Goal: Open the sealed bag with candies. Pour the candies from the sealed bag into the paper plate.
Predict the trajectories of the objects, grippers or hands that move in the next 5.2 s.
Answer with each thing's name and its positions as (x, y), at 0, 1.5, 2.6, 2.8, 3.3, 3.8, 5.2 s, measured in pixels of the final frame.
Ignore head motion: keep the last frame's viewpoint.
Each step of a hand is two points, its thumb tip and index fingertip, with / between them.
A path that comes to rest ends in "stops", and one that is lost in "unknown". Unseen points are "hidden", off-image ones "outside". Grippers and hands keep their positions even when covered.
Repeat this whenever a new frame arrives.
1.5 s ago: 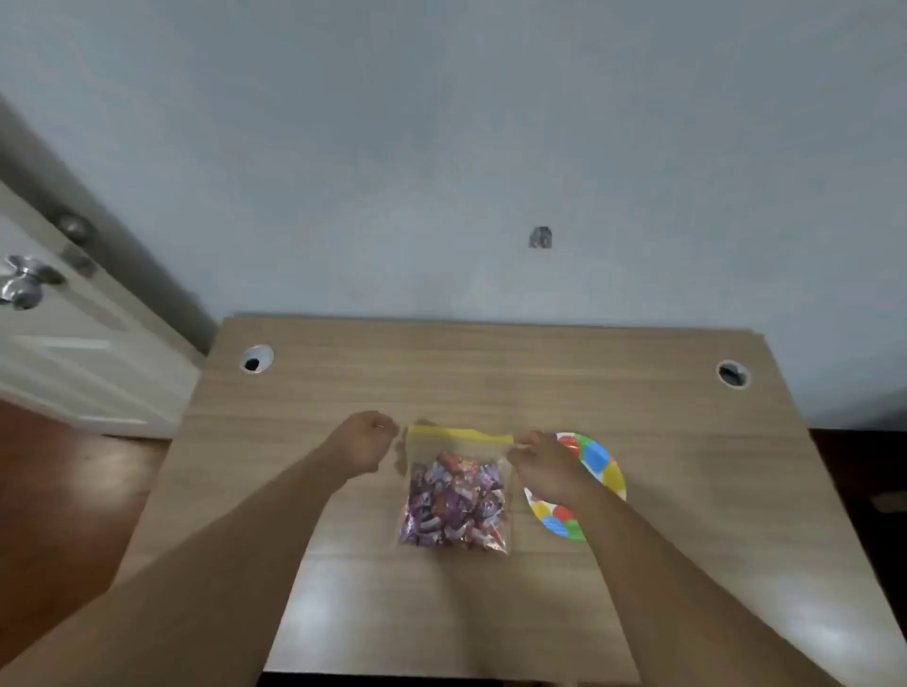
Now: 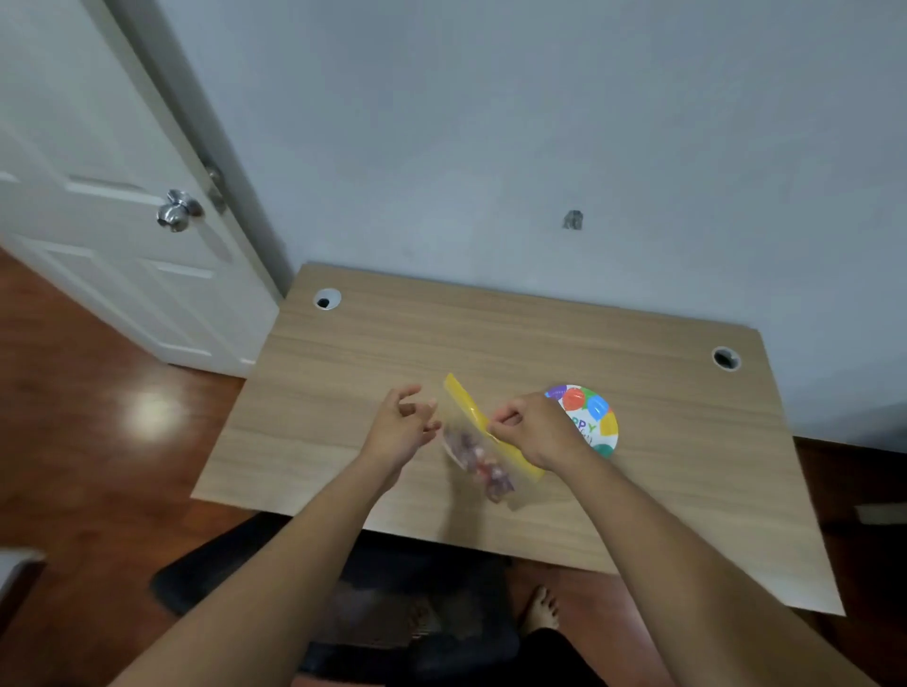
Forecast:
clear zip bag of candies with yellow seal: (485, 446) (482, 459) (576, 437) (594, 429) (608, 461) (598, 476) (600, 479)
left hand: (433, 403)/(428, 396) (443, 437)/(452, 451) (549, 436)/(559, 432) (567, 418)/(578, 429) (586, 434)/(589, 434) (579, 448)/(587, 466) (588, 460)/(585, 464)
right hand: (496, 429)/(496, 434) (524, 430)/(525, 438) (611, 375)/(603, 386) (684, 361)/(627, 386) (618, 435)/(603, 441) (599, 454)/(591, 457) (603, 458)/(595, 461)

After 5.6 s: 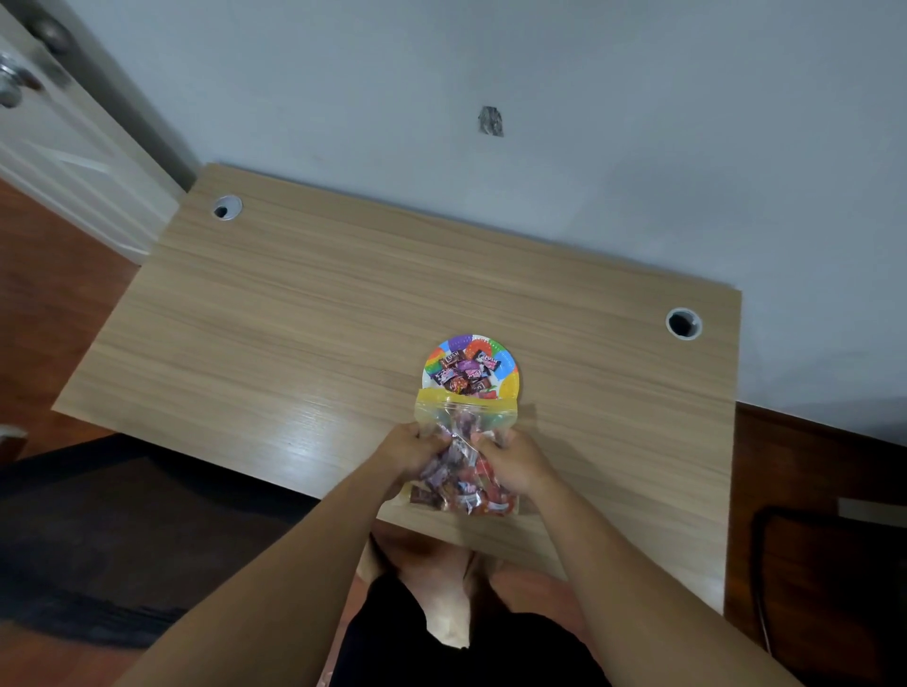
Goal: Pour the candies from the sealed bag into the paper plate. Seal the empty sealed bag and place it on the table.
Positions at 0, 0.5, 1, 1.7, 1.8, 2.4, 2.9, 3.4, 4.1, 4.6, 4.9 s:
clear zip bag of candies with yellow seal: (465, 453) (466, 455) (469, 450) (469, 453) (469, 451) (463, 399) (398, 303) (239, 322) (136, 314) (141, 289) (144, 287)
left hand: (447, 438)/(450, 445) (448, 446)/(449, 452) (454, 434)/(452, 434) (457, 438)/(458, 443) (456, 438)/(458, 443) (404, 362)/(420, 370) (321, 279)/(292, 279) (235, 256)/(226, 261) (96, 237)/(110, 246) (80, 212)/(86, 227) (70, 197)/(72, 212)
right hand: (474, 435)/(477, 439) (477, 437)/(480, 441) (484, 432)/(486, 433) (480, 446)/(484, 447) (480, 446)/(484, 447) (506, 372)/(488, 395) (461, 311)/(463, 302) (237, 290)/(269, 272) (80, 260)/(142, 271) (91, 254)/(157, 266) (116, 254)/(182, 261)

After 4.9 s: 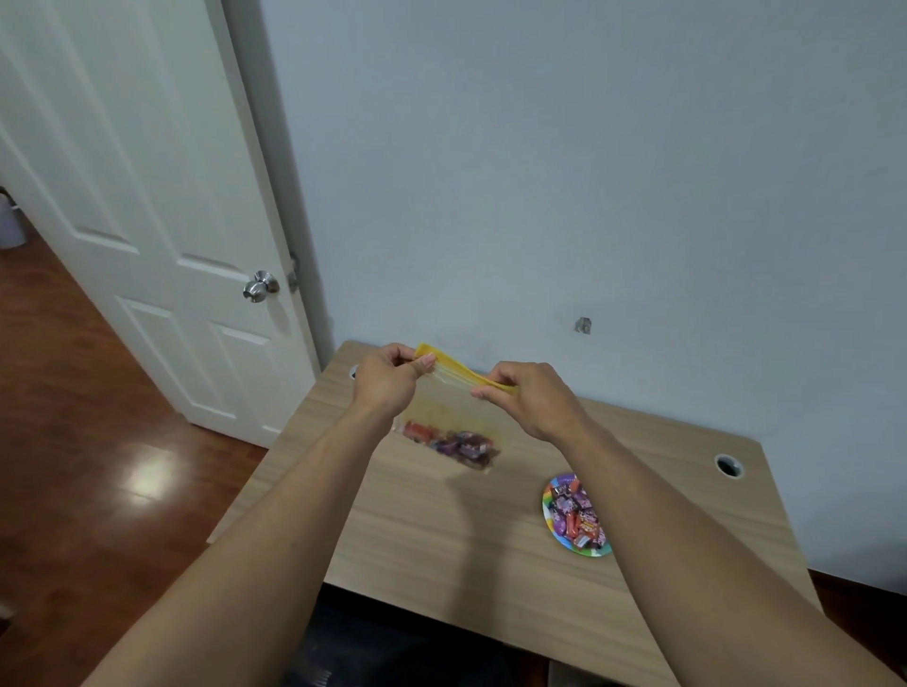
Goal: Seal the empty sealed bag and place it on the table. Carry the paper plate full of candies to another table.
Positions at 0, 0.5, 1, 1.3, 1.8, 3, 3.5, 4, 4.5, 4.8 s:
clear zip bag of candies with yellow seal: (452, 412) (450, 408) (453, 421) (431, 425) (434, 420) (462, 491) (462, 474) stops
colorful birthday paper plate: (582, 514) (582, 514) (582, 514) (582, 514) (582, 514) (582, 514) (582, 514) (582, 514) (586, 511) (603, 504)
left hand: (432, 358)/(424, 366) (412, 358)/(408, 365) (431, 380)/(428, 389) (448, 385)/(438, 393) (423, 367)/(418, 376) (423, 444)/(429, 451) (434, 439)/(433, 434) (544, 506)/(539, 505) (550, 512)/(550, 513) (567, 503)/(568, 502)
right hand: (473, 389)/(494, 395) (502, 407)/(506, 416) (519, 437)/(533, 439) (454, 411)/(464, 399) (443, 385)/(460, 391) (516, 477)/(533, 479) (583, 483)/(580, 480) (627, 524)/(625, 535) (626, 520)/(630, 516) (646, 517)/(647, 514)

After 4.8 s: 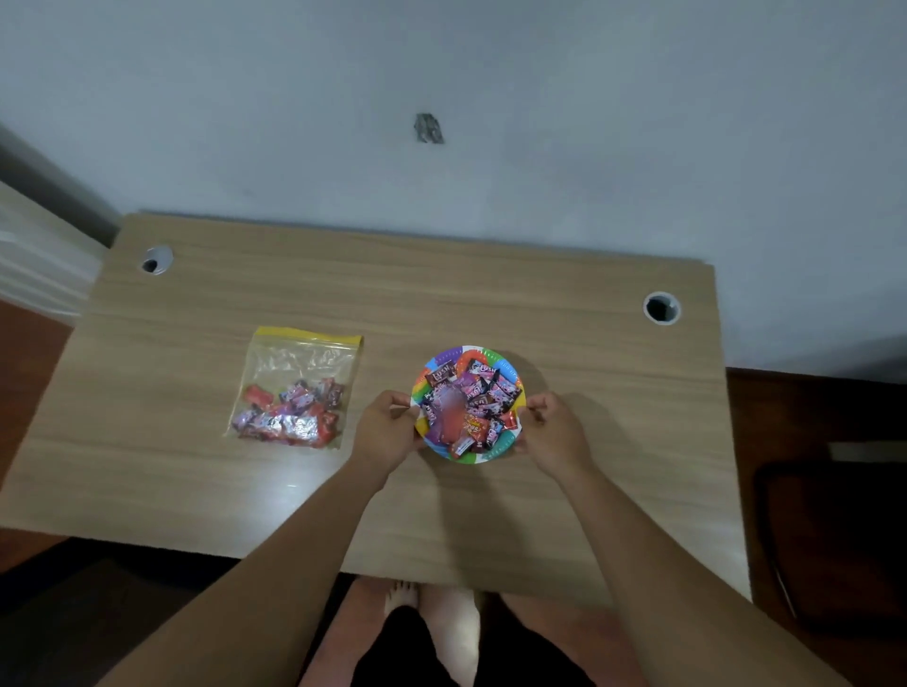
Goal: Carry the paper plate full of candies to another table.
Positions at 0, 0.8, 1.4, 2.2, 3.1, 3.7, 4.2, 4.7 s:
colorful birthday paper plate: (468, 404) (576, 574) outside outside outside outside outside outside
left hand: (416, 413)/(415, 415) (510, 549)/(528, 530) outside outside outside outside outside outside
right hand: (522, 413)/(521, 411) (657, 629)/(655, 636) outside outside unknown

